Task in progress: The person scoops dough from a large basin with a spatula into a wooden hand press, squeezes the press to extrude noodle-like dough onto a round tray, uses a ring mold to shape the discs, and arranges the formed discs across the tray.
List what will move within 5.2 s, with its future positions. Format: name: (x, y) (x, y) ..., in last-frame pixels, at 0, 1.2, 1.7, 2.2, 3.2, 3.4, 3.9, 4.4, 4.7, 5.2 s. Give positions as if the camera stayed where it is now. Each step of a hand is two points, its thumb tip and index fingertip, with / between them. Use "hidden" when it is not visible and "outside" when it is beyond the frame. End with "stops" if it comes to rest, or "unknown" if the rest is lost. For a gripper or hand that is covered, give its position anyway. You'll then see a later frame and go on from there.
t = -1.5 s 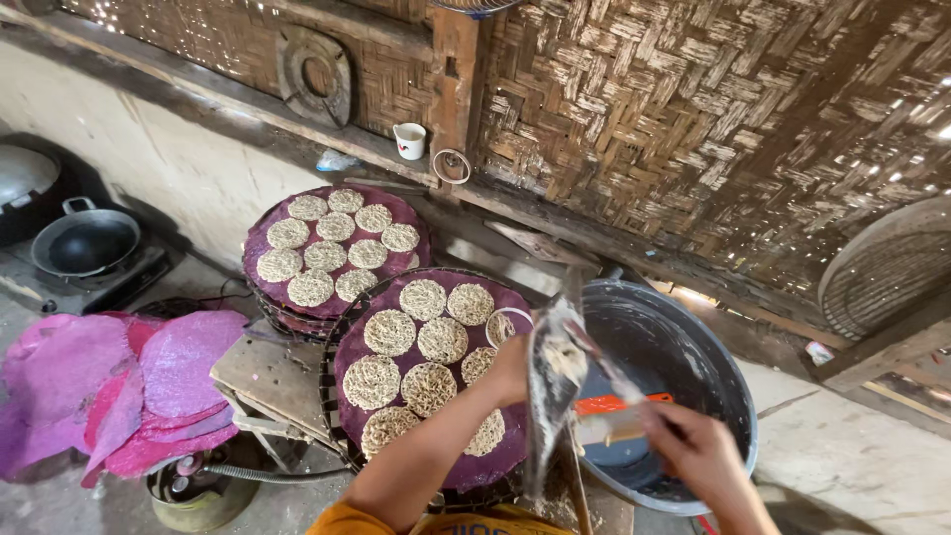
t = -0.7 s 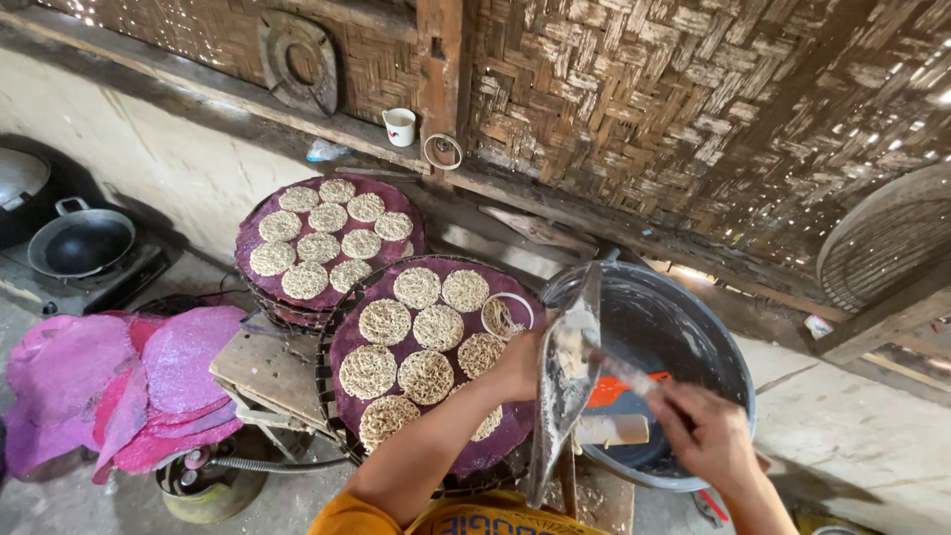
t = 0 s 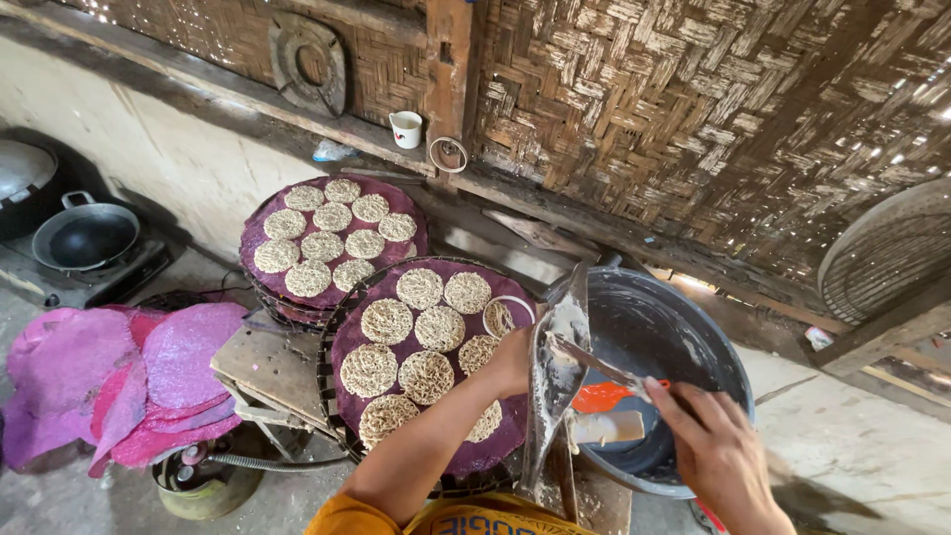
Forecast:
wooden press half with metal dough barrel: (557, 361) (564, 373) (561, 378) (549, 369) (462, 310) (456, 314) (449, 301) (499, 354) (541, 387) (552, 384)
wooden press half with white plunger: (575, 432) (575, 440) (574, 438) (568, 436) (517, 438) (514, 441) (549, 384) (583, 346) (595, 333) (607, 343)
narrow metal spatula with wooden handle: (635, 385) (639, 393) (633, 410) (641, 404) (615, 402) (626, 421) (636, 439) (636, 420) (629, 412) (641, 396)
left hand: (559, 368)/(551, 342) (566, 378)/(564, 350) (558, 383)/(554, 359) (555, 376)/(551, 354) (469, 350)/(483, 333) (462, 353)/(475, 339) (484, 333)/(489, 310) (507, 338)/(531, 311) (530, 355)/(555, 323) (527, 336)/(570, 322)
right hand: (679, 426)/(651, 382) (658, 427)/(655, 394) (665, 438)/(657, 409) (665, 424)/(662, 396) (606, 410)/(601, 392) (623, 429)/(621, 410) (648, 455)/(650, 434) (650, 443)/(656, 424) (641, 439)/(645, 420) (654, 426)/(653, 407)

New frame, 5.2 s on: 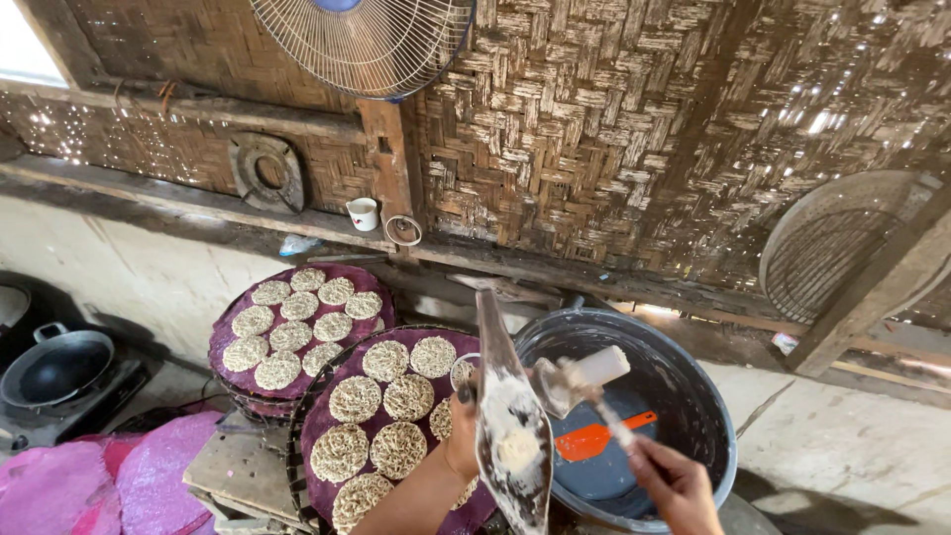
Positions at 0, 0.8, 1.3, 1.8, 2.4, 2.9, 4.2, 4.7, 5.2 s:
wooden press half with metal dough barrel: (514, 434) (441, 373) (434, 373) (304, 420) (303, 456) (353, 453) (559, 409) (557, 397) (539, 375)
wooden press half with white plunger: (559, 383) (551, 450) (537, 455) (463, 412) (457, 423) (478, 454) (578, 457) (591, 456) (569, 444)
narrow metal spatula with wooden handle: (621, 432) (619, 460) (674, 412) (560, 470) (574, 465) (584, 482) (665, 387) (658, 371) (620, 369)
left hand: (481, 390)/(523, 369) (480, 385)/(489, 374) (475, 387)/(478, 368) (358, 440)/(368, 427) (377, 460)/(356, 384) (422, 462)/(429, 396) (563, 415)/(564, 381) (560, 402)/(550, 379) (540, 383)/(526, 367)
right hand: (639, 461)/(636, 442) (638, 470)/(632, 463) (668, 440)/(656, 429) (575, 497)/(565, 489) (585, 495)/(572, 479) (585, 485)/(578, 462) (699, 399)/(681, 357) (607, 398)/(597, 372) (641, 388)/(642, 364)

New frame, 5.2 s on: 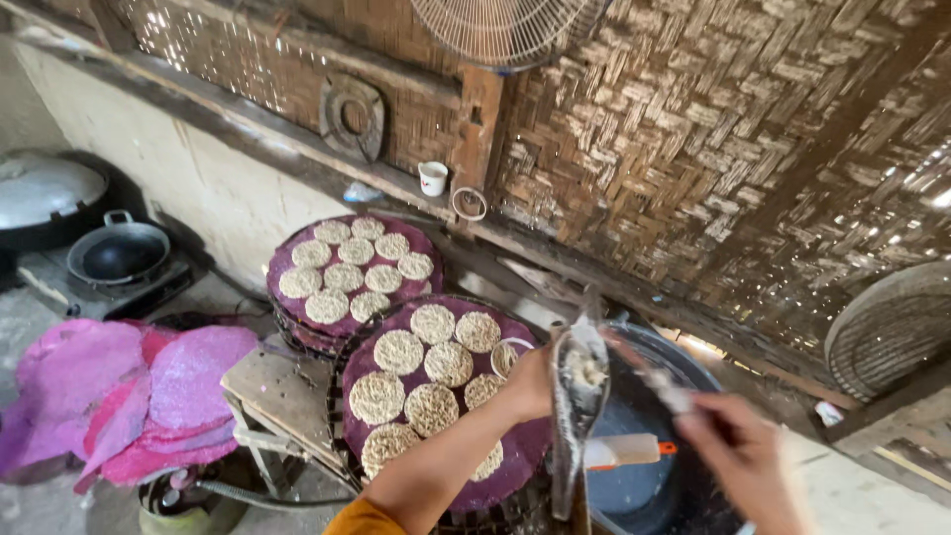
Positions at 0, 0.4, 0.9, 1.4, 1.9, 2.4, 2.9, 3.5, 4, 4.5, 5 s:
wooden press half with metal dough barrel: (580, 379) (584, 399) (564, 384) (573, 397) (569, 396) (509, 354) (495, 345) (523, 382) (520, 368) (538, 345) (547, 337)
wooden press half with white plunger: (594, 453) (599, 465) (578, 460) (580, 472) (576, 471) (563, 437) (588, 447) (605, 357) (569, 355) (594, 314) (573, 319)
narrow metal spatula with wooden handle: (672, 395) (633, 390) (661, 410) (655, 431) (650, 450) (678, 434) hidden hidden hidden hidden hidden
left hand: (580, 387)/(568, 368) (591, 401)/(583, 372) (566, 392)/(563, 367) (575, 399)/(567, 376) (572, 408)/(562, 376) (539, 360)/(544, 335) (540, 351)/(531, 281) (517, 403)/(522, 374) (515, 392)/(511, 376) (471, 234)/(521, 191) (456, 231)/(490, 228)
right hand: (691, 420)/(696, 397) (648, 414)/(656, 392) (673, 426)/(676, 405) (670, 454)/(674, 435) (671, 463)/(674, 441) (680, 453)/(686, 445) (635, 441)/(567, 447) (593, 430)/(629, 345) (562, 418)/(585, 339) (637, 375)/(567, 381) (614, 351)/(589, 369)

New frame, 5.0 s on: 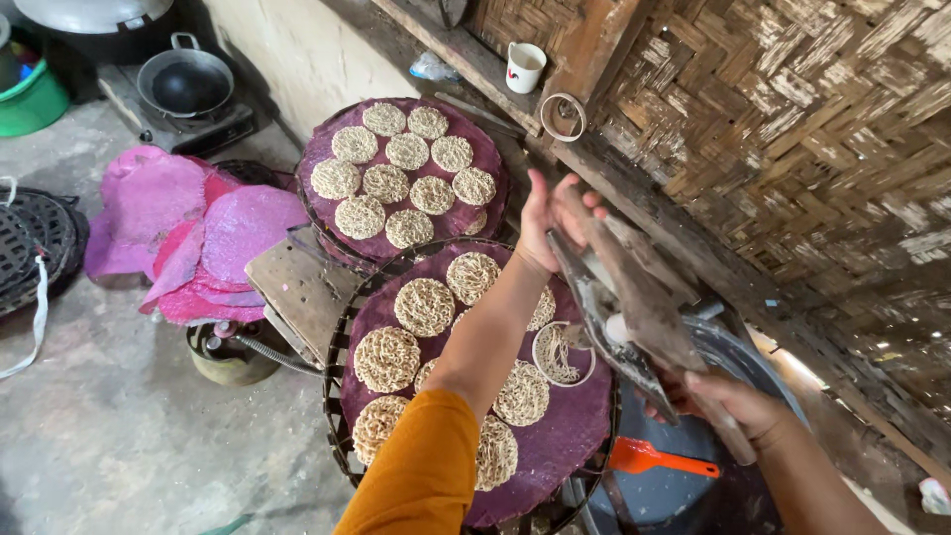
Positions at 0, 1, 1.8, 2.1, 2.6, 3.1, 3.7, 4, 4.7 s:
wooden press half with metal dough barrel: (608, 330) (586, 361) (719, 350) (684, 437) (639, 453) (629, 480) (646, 497) stops
wooden press half with white plunger: (651, 318) (617, 353) (772, 362) (697, 431) (652, 455) (644, 484) stops
white ring mold: (563, 354) (563, 354) (563, 354) (563, 354) (561, 357) (577, 415) (653, 519) (582, 425) (567, 416)
left hand: (529, 164)/(578, 172) (504, 199)/(542, 213) (588, 234)/(597, 203) (557, 407)/(595, 318) (549, 393)/(589, 313) (557, 451)/(576, 323) (492, 514)/(487, 448) (492, 520)/(500, 474) (454, 487)/(462, 446)
right hand: (691, 375)/(647, 374) (648, 417)/(627, 422) (749, 456)/(720, 429) (682, 487)/(687, 482) (616, 485)/(675, 467) (639, 489)/(651, 450) (675, 509)/(658, 505) (615, 413)/(617, 394) (647, 429)/(658, 425)

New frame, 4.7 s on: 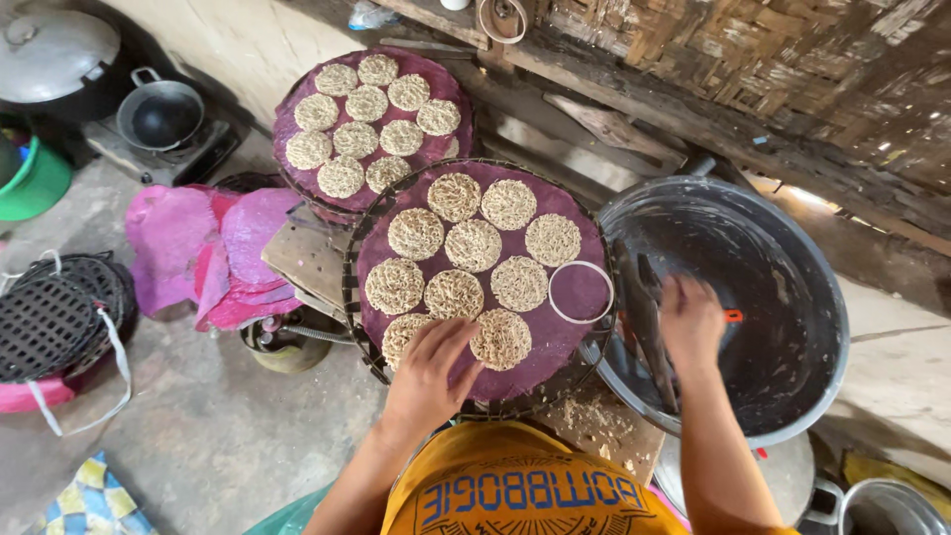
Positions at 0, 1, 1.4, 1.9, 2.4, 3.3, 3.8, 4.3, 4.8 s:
wooden press half with metal dough barrel: (642, 327) (704, 304) (669, 284) (605, 276) (604, 287) (599, 280) (601, 275) (712, 256) (665, 309)
wooden press half with white plunger: (655, 320) (722, 292) (711, 282) (658, 250) (633, 268) (620, 275) (616, 273) (733, 244) (678, 303)
left hand: (482, 361)/(478, 325) (572, 328)/(560, 320) (591, 274)/(585, 252) (524, 106)/(622, 85) (511, 150)/(574, 134) (522, 158)/(570, 164) (520, 156)/(566, 164) (583, 285)/(556, 233) (585, 354)/(548, 279)
right hand: (655, 279)/(666, 275) (704, 346)/(706, 339) (736, 379)/(697, 362) (746, 311)/(665, 335) (699, 300)/(672, 347) (686, 320)/(684, 370) (673, 319)/(674, 362) (726, 322)/(721, 333) (655, 335)/(680, 347)

